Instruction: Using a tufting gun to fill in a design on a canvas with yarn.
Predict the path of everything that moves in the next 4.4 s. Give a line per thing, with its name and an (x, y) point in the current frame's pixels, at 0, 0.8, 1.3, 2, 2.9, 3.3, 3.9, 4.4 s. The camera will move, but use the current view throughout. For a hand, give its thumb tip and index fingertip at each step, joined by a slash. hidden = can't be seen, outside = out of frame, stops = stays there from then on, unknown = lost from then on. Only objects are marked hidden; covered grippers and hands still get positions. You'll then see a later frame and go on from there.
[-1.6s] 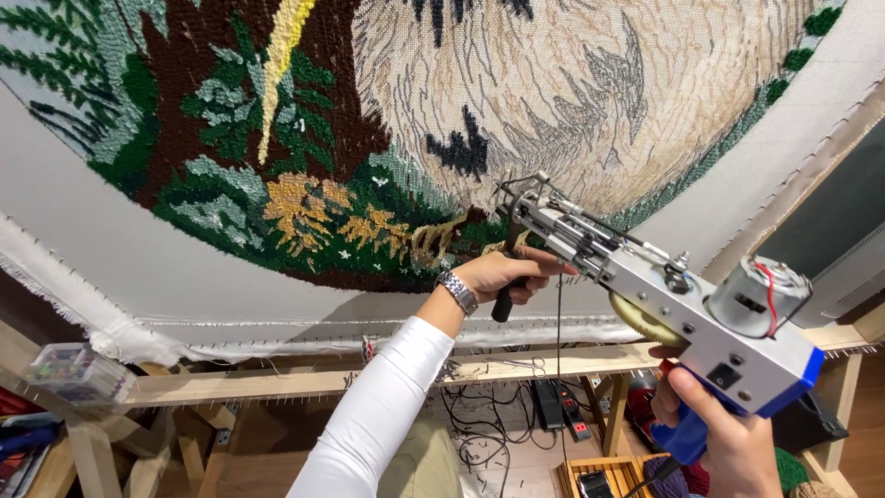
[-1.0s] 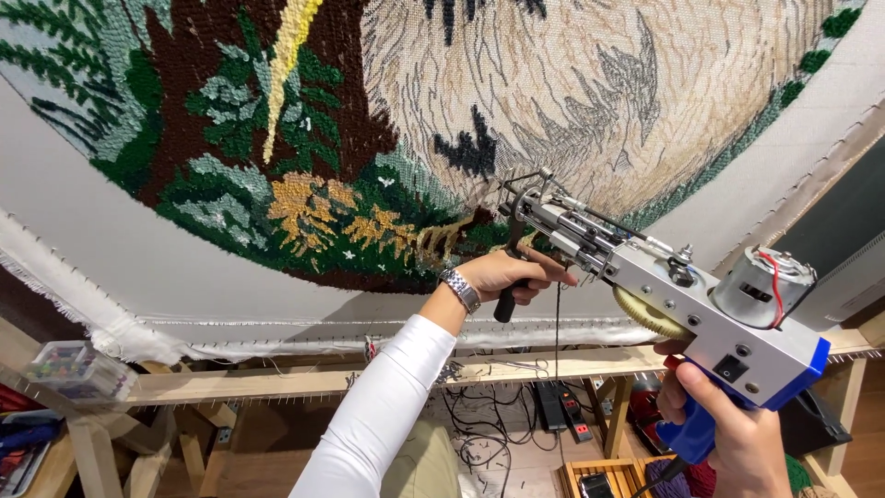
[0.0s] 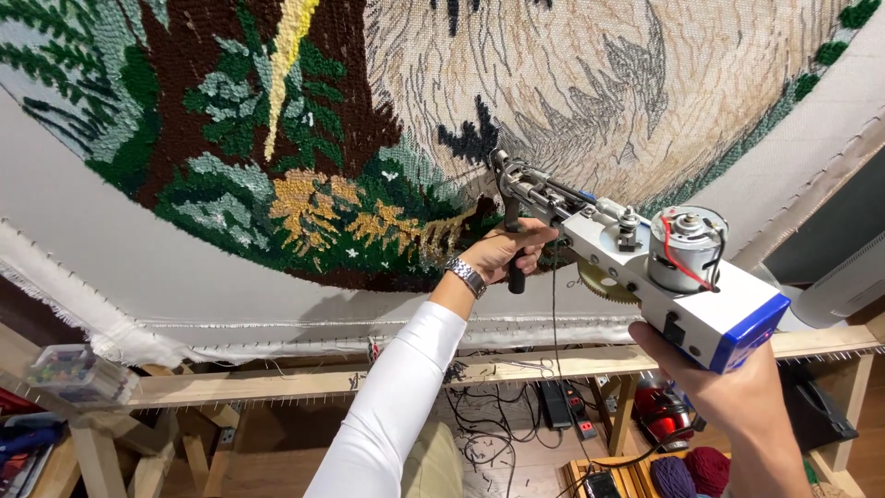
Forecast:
silver and blue tufting gun: (657, 270) (672, 267) (723, 299) (739, 316) (734, 320) (741, 328) (742, 338) (746, 349)
dark yarn strand: (555, 297) (577, 298) (598, 312) (608, 323) (601, 327) (606, 332) (607, 337) (611, 343)
left hand: (555, 238)/(537, 242) (556, 237)/(562, 232) (577, 270)/(608, 271) (572, 259)/(592, 256) (509, 182)/(509, 185) (522, 201)/(518, 201) (508, 204)/(506, 200) (491, 183)/(485, 175)
right hand: (640, 334)/(667, 298) (660, 324)/(671, 303) (723, 350)/(729, 345) (755, 382)/(739, 347) (753, 391)/(734, 386) (762, 401)/(744, 367) (762, 418)/(744, 392) (769, 428)/(745, 390)

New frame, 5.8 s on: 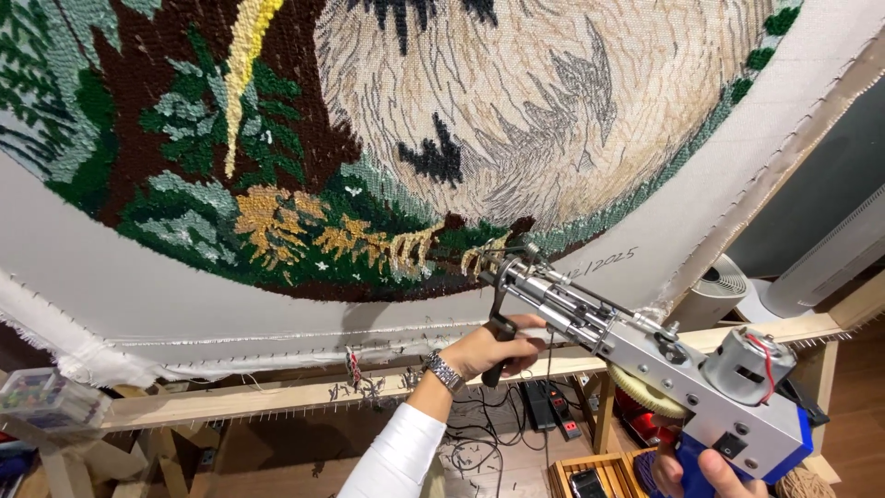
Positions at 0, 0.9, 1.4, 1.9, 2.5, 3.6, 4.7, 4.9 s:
silver and blue tufting gun: (671, 373) (702, 400) (671, 392) (661, 316) (660, 321) (659, 304) (633, 279) (651, 292)
dark yarn strand: (548, 387) (555, 414) (553, 403) (549, 341) (546, 330) (544, 322) (534, 316) (542, 320)
left hand: (535, 350)/(547, 326) (556, 384)/(575, 397) (526, 358)/(545, 348) (524, 313)/(528, 305) (522, 301)/(531, 283) (534, 290)/(543, 282) (530, 269)/(535, 265) (534, 279)/(543, 273)
right hand: (703, 448)/(680, 399) (799, 478)/(738, 417) (719, 473)/(685, 412) (688, 411)/(660, 356) (651, 389)/(655, 361) (650, 369)/(652, 348) (621, 345)/(635, 320) (639, 352)/(651, 338)

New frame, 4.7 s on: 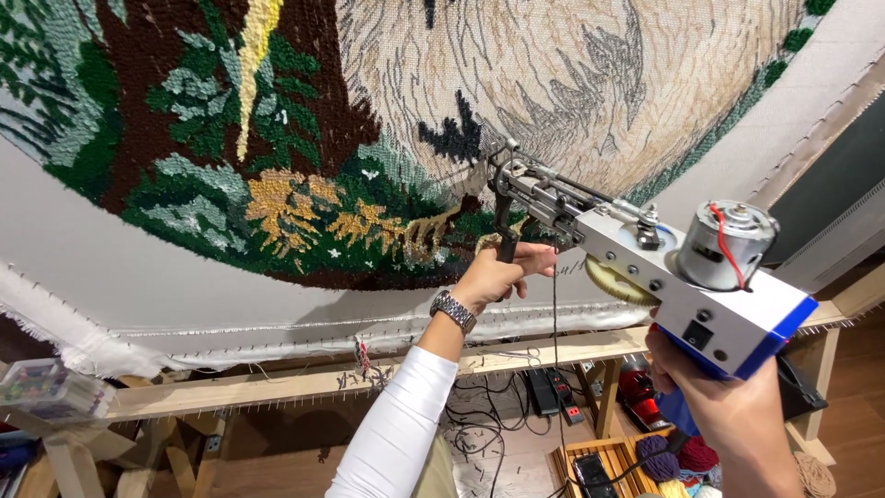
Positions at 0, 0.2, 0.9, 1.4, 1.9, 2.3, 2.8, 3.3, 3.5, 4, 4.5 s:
silver and blue tufting gun: (664, 271) (683, 284) (693, 284) (693, 285) (706, 333) (700, 329) (691, 308) (684, 294) (682, 293) (657, 270) (662, 246)
dark yarn strand: (555, 307) (564, 311) (562, 312) (560, 312) (580, 342) (576, 337) (566, 317) (559, 312) (566, 312) (559, 299) (568, 289)
left hand: (552, 259)/(555, 255) (556, 270)/(564, 264) (557, 269)/(564, 264) (546, 272)/(558, 265) (558, 304)/(570, 296) (553, 300)/(564, 295) (545, 270)/(548, 276) (554, 261)/(556, 275) (552, 263)/(556, 273) (553, 240)/(553, 257) (557, 227)/(560, 241)
right hand: (654, 339)/(667, 314) (674, 347)/(685, 332) (685, 353)/(689, 333) (685, 358)/(683, 335) (716, 431)/(704, 389) (692, 396)/(697, 374) (687, 388)/(684, 364) (684, 376)/(680, 335) (681, 372)/(679, 332) (650, 347)/(657, 296) (671, 325)/(667, 311)

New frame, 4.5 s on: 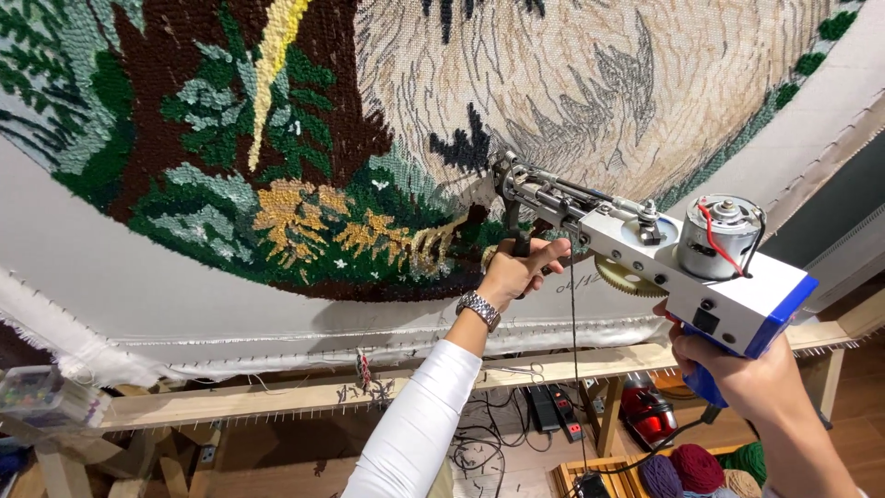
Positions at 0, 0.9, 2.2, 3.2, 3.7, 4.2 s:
silver and blue tufting gun: (669, 263) (678, 252) (670, 240) (734, 271) (760, 289) (743, 294)
dark yarn strand: (574, 304) (590, 300) (600, 292) (611, 309) (620, 323) (589, 330)
left hand: (564, 241)/(565, 256) (562, 241)/(551, 255) (543, 239)/(530, 243) (570, 266)/(611, 247) (604, 270)/(633, 286) (586, 280)/(600, 308)
right hand: (679, 343)/(675, 328) (693, 319)/(684, 290) (688, 303)/(682, 269) (746, 355)/(736, 316) (773, 377)/(739, 339) (756, 379)/(732, 346)

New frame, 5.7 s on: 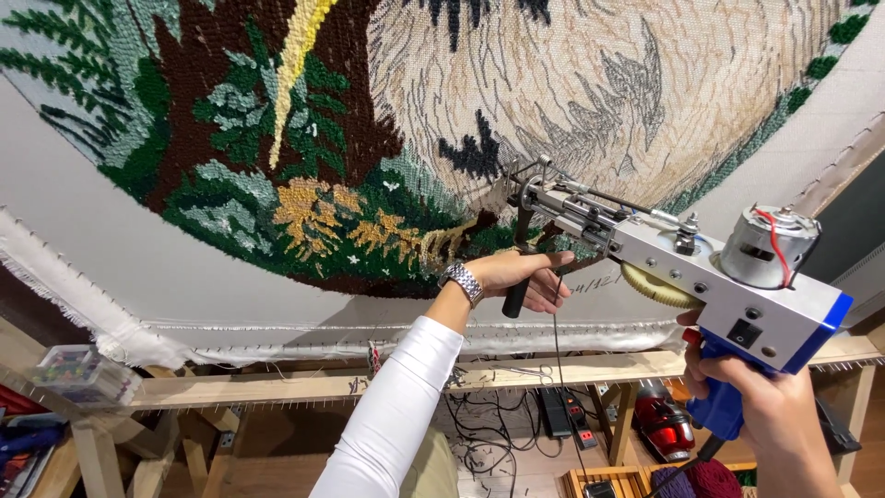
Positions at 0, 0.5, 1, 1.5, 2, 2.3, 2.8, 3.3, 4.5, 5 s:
silver and blue tufting gun: (698, 274) (661, 267) (664, 263) (666, 260) (677, 265) (676, 258) (674, 253) (674, 244) (788, 320) (750, 336)
dark yarn strand: (556, 325) (566, 305) (567, 301) (581, 298) (596, 301) (584, 297) (578, 294) hidden (618, 327) (585, 340)
left hand: (570, 257)/(567, 296) (550, 220)/(567, 247) (554, 216)/(570, 245) (555, 215)/(570, 242) (556, 221)/(567, 248) (553, 217)/(562, 247) (556, 211)/(561, 245) (553, 201)/(558, 234) (617, 288)/(635, 293) (583, 316)/(593, 319)
right hand: (699, 357)/(698, 317) (662, 349)/(669, 312) (669, 344)/(665, 310) (671, 343)/(662, 306) (679, 340)/(681, 324) (678, 337)/(679, 322) (676, 330)/(673, 301) (674, 325)/(670, 294) (795, 426)/(780, 364) (758, 431)/(726, 376)

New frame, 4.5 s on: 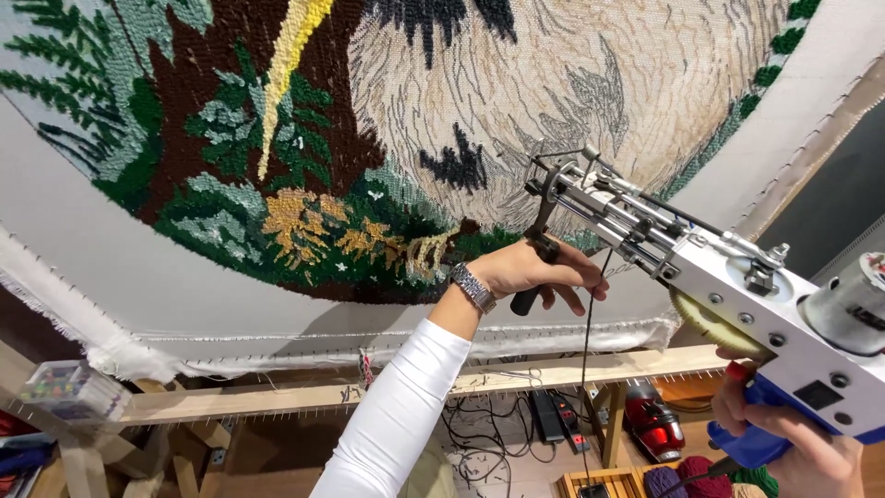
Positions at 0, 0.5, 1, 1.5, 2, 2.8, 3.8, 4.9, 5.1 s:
silver and blue tufting gun: (740, 304) (710, 323) (681, 310) (673, 304) (674, 294) (674, 266) (624, 232) (650, 222) (649, 223)
dark yarn strand: (589, 318) (561, 333) (561, 329) (555, 327) (551, 323) (552, 306) (542, 289) (554, 279) (557, 278)
left hand: (586, 281)/(604, 286) (559, 310)/(569, 314) (547, 288)/(558, 284) (553, 285)/(567, 285) (537, 287)/(556, 287) (551, 260)/(556, 260) (535, 216)/(550, 219) stops
right hand: (752, 403)/(739, 348) (722, 411)/(693, 362) (690, 394)/(676, 351) (681, 388)/(667, 348) (683, 379)/(669, 343) (679, 352)/(669, 305) (635, 308)/(650, 277) (662, 301)/(662, 263) (661, 303)/(659, 269)

